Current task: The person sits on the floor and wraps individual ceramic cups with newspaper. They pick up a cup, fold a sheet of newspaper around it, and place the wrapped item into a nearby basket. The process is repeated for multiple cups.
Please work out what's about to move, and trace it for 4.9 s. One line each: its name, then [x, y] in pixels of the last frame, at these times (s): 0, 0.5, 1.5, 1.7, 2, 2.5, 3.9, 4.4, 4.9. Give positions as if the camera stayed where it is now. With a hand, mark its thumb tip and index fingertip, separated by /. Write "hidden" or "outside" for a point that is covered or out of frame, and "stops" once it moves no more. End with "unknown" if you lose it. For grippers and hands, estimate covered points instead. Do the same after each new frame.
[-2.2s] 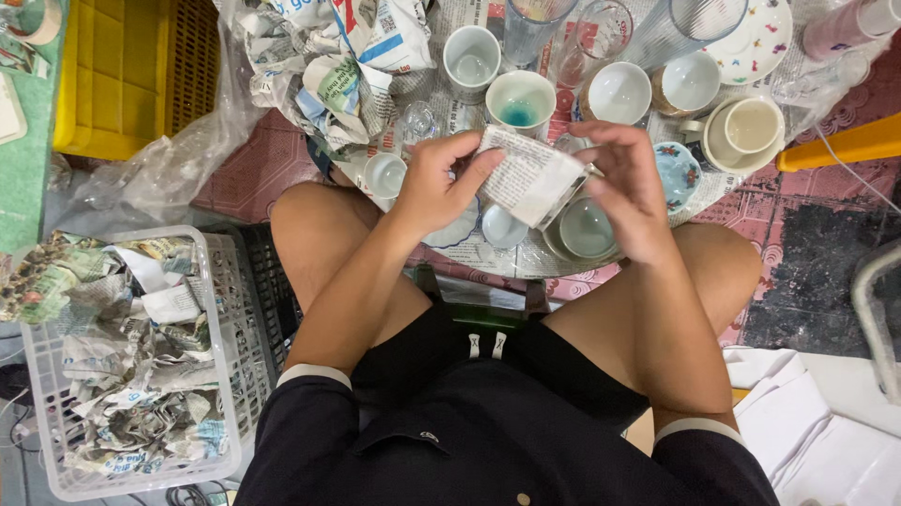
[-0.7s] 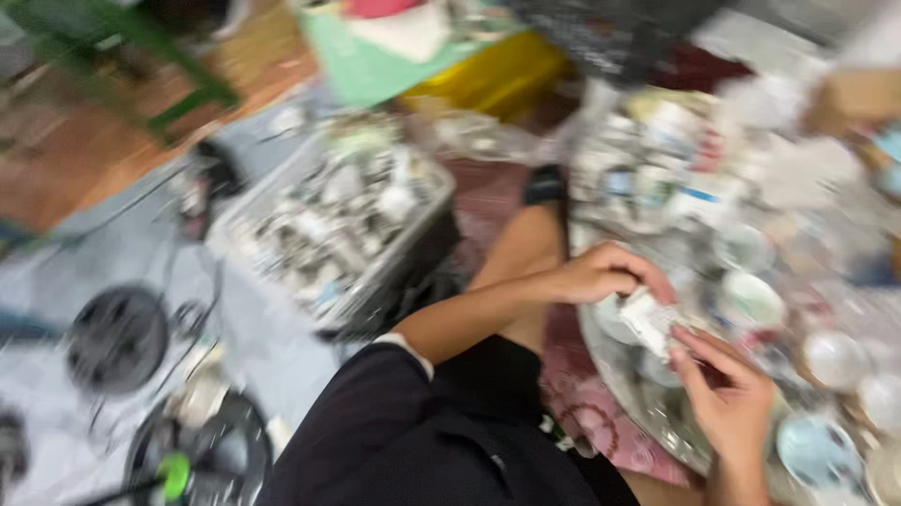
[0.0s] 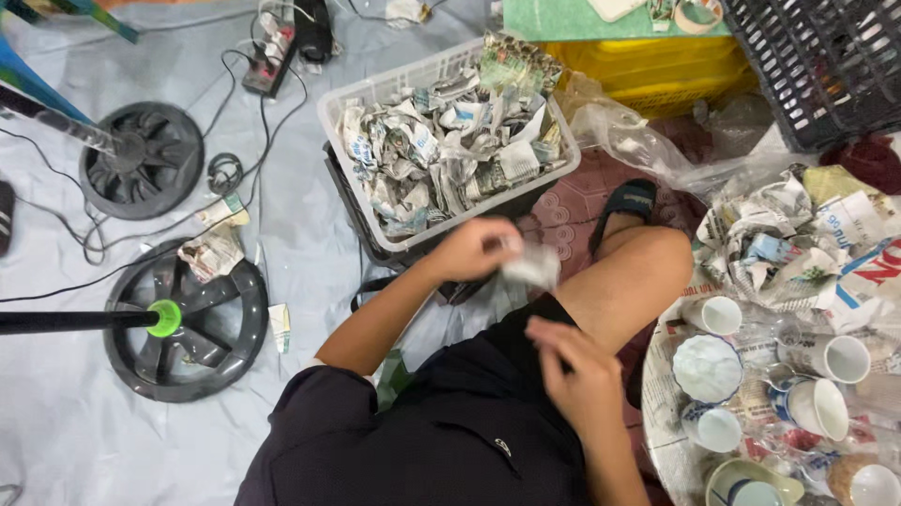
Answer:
newspaper sheet with large red letters: [873, 281] [873, 281] [873, 281] [873, 281] [873, 281] [866, 263] [831, 460] [823, 459] [808, 429]
left hand: [516, 253]/[519, 245] [495, 180]/[507, 168] [759, 325]/[795, 301] outside outside outside [897, 435]/outside [889, 433]/[866, 454] [898, 405]/[881, 413]
right hand: [544, 343]/[534, 333] [495, 328]/[491, 314] [707, 425]/[716, 406] [830, 455]/[849, 441] outside [859, 273]/outside outside outside outside

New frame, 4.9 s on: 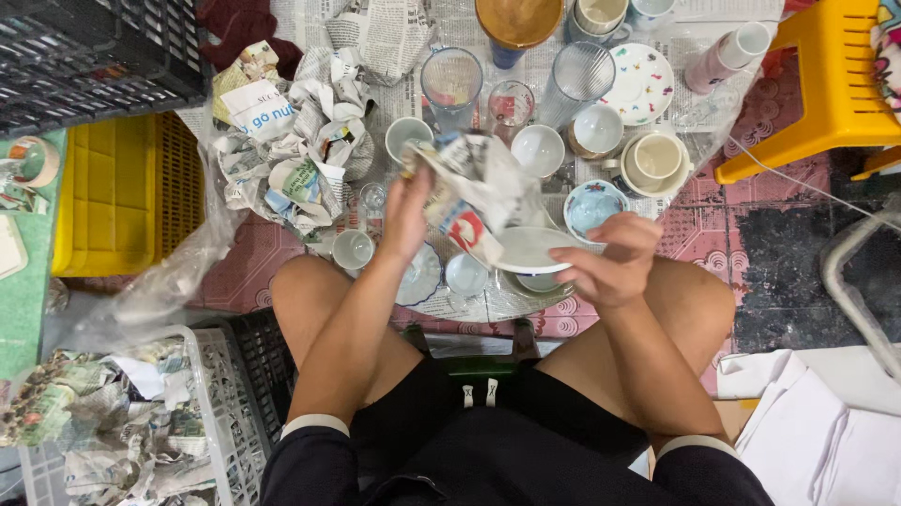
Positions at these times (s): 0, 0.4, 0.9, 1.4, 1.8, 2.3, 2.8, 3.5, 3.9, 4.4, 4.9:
newspaper sheet with large red letters: [469, 197] [421, 177] [425, 181] [435, 180] [456, 188] [465, 226] [466, 216] [464, 222] [467, 232] [472, 191] [493, 178]
small white saucer: [535, 250] [579, 153] [536, 154] [544, 152] stops
left hand: [418, 168]/[441, 160] [342, 158]/[365, 137] [350, 157]/[372, 136] [353, 153]/[375, 135] [384, 161]/[407, 149] [446, 234]/[466, 173] [444, 228]/[391, 151] [391, 185]/[401, 176] [424, 201]/[418, 180] [411, 198]/[389, 153] [434, 202]/[412, 161]
right hand: [550, 277]/[559, 251] [579, 190]/[585, 179] [537, 193]/[538, 180] [543, 194]/[546, 178] [570, 189]/[574, 155] [477, 245]/[517, 155] [528, 215]/[514, 190] [539, 182]/[521, 186] [514, 218]/[506, 218] [534, 201]/[524, 194] [564, 179]/[556, 168]

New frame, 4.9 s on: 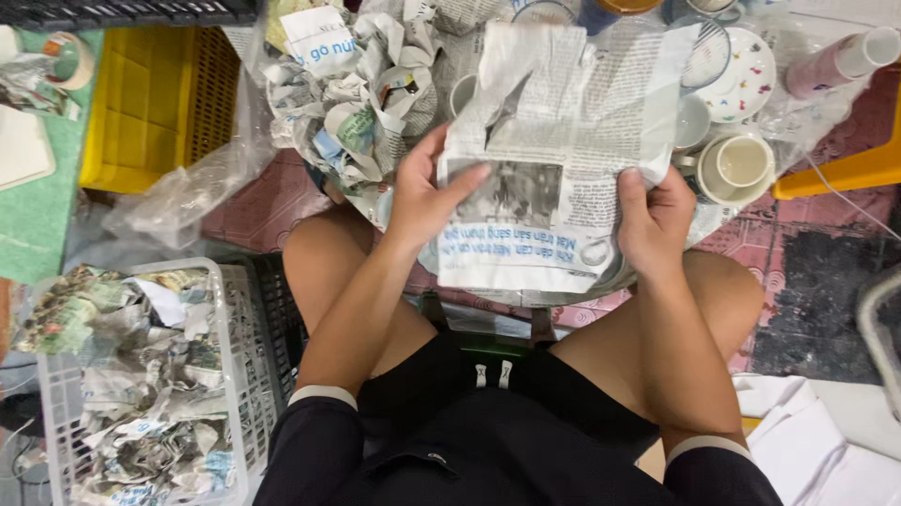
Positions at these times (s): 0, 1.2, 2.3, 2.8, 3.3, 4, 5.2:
newspaper sheet with large red letters: [552, 157] [522, 202] [531, 234] [547, 230] [543, 235] [555, 161] [532, 209]
left hand: [485, 172]/[469, 123] [451, 173]/[467, 182] [521, 220]/[510, 214] [514, 217]/[503, 206] [522, 236]/[523, 206] [509, 187]/[514, 178] [472, 188]/[497, 197]
right hand: [629, 172]/[622, 158] [603, 177]/[605, 163] [570, 204]/[569, 198] [626, 180]/[619, 175] [595, 204]/[587, 199] [603, 220]/[661, 140] [578, 190]/[602, 148]

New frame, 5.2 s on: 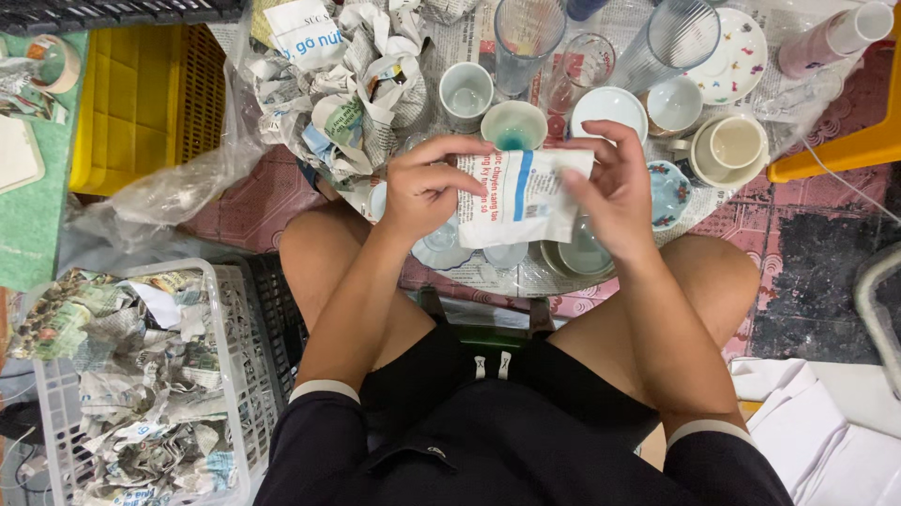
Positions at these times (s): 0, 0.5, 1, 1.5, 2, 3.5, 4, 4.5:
newspaper sheet with large red letters: [521, 197] [512, 216] [514, 235] [509, 240] [532, 177] [513, 206] [514, 217] [519, 222]
left hand: [460, 178]/[484, 185] [495, 192]/[503, 175] [491, 185]/[491, 174] [493, 190]/[487, 188] [501, 186]/[505, 167] [504, 190]/[506, 177] [517, 200]/[510, 184] [516, 200]/[524, 177]
right hand: [566, 176]/[588, 133] [544, 207]/[547, 175] [537, 203]/[540, 194] [532, 211]/[533, 204] [581, 164]/[585, 158] [550, 187]/[565, 158] [552, 180]/[545, 174] [557, 191]/[553, 183]

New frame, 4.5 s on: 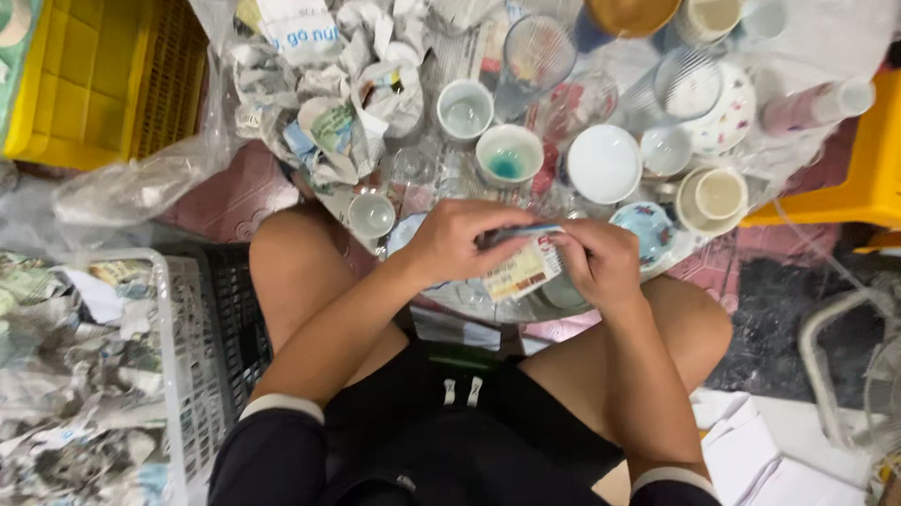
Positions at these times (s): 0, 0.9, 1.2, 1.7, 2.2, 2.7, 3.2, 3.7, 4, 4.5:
newspaper sheet with large red letters: [521, 263] [522, 221] [529, 239] [542, 224] [538, 222] [532, 210] [524, 226] [527, 229] [534, 223] [528, 213]
left hand: [522, 243]/[532, 222] [510, 223]/[515, 206] [500, 237]/[527, 223] [499, 230]/[528, 199] [516, 223]/[525, 197] [524, 223]/[524, 207] [490, 227]/[520, 228] [517, 234]/[531, 208] [519, 217]/[526, 199] [518, 224]/[517, 207]
right hand: [558, 233]/[555, 225] [548, 227]/[553, 206] [547, 231]/[556, 210] [578, 235]/[554, 237] [551, 224]/[560, 202] [545, 221]/[549, 215] [559, 247]/[551, 219] [548, 233]/[561, 207] [542, 236]/[547, 209] [544, 219]/[541, 201]

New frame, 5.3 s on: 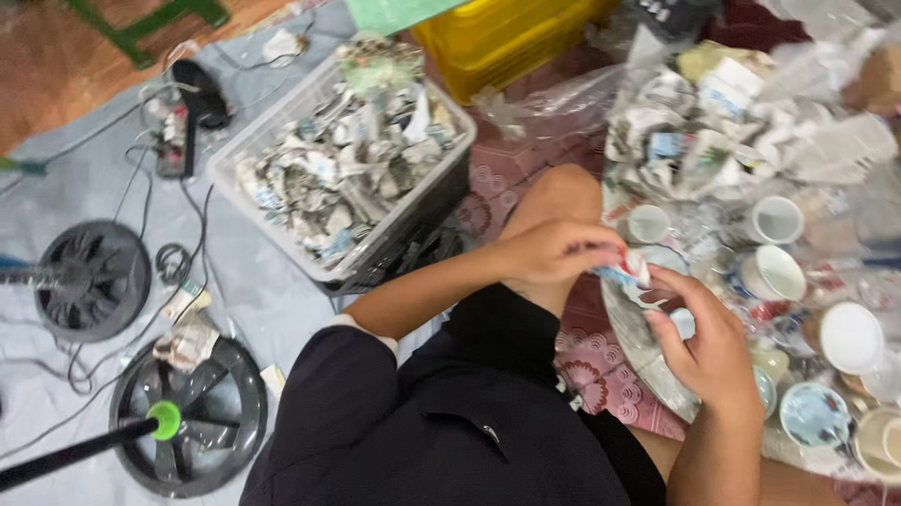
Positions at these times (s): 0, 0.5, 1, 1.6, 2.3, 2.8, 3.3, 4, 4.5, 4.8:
newspaper sheet with large red letters: [628, 270] [427, 155] hidden hidden hidden hidden hidden hidden hidden hidden
crumpled newspaper bundle with blue patch: [666, 146] [666, 146] [666, 146] [666, 146] [666, 146] [666, 146] [666, 146] [697, 164] [743, 166] [871, 199]
left hand: [609, 261]/[620, 259] [429, 160]/[426, 160] [438, 165]/[437, 162] [725, 313]/[795, 325] [799, 343]/[849, 310] [788, 315]/[833, 282] [800, 287]/[837, 251] [809, 269]/[850, 223] [799, 238]/[836, 198] [800, 215]/[819, 184]
right hand: [653, 312]/[659, 274] [482, 318]/[473, 291] [496, 311]/[487, 296] [640, 377]/[632, 358] [755, 302]/[778, 269] [683, 208]/[688, 192] [659, 182]/[687, 136] [700, 200]/[716, 155] [759, 177]/[800, 171] [880, 196]/outside

